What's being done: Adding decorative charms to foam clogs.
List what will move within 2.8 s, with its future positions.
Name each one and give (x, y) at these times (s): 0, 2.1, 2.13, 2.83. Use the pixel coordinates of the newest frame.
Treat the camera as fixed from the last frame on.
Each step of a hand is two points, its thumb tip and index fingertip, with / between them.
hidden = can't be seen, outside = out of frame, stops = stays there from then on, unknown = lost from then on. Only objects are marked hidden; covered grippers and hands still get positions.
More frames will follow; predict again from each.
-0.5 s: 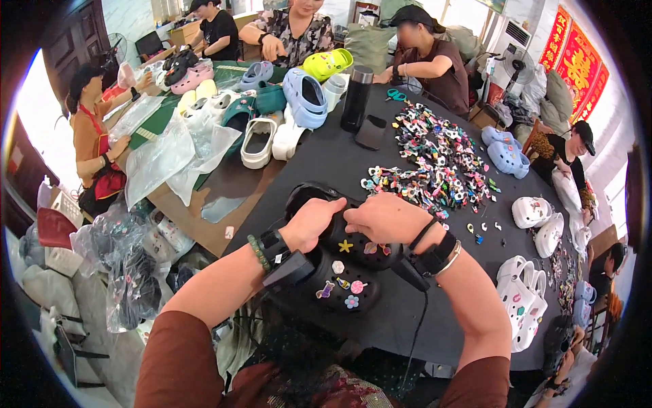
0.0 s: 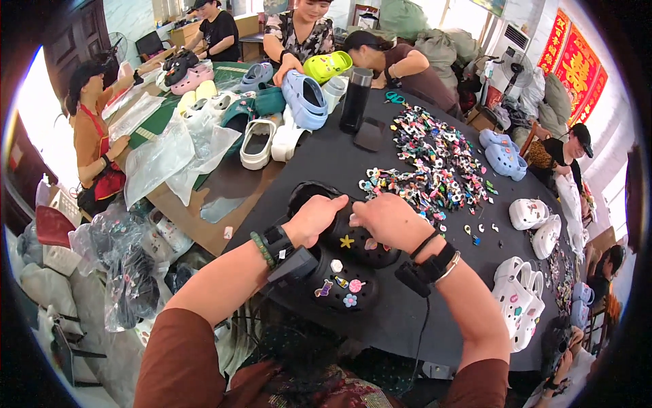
pair of black foam clogs with charms: (336, 254) (278, 152) (271, 139) (241, 88)
left hand: (344, 198)/(345, 215) (248, 164)/(238, 160) (243, 148)/(232, 147) (249, 105)/(229, 90)
right hand: (356, 228)/(367, 217) (413, 309)/(420, 307) (414, 309)/(420, 307) (418, 306)/(424, 303)

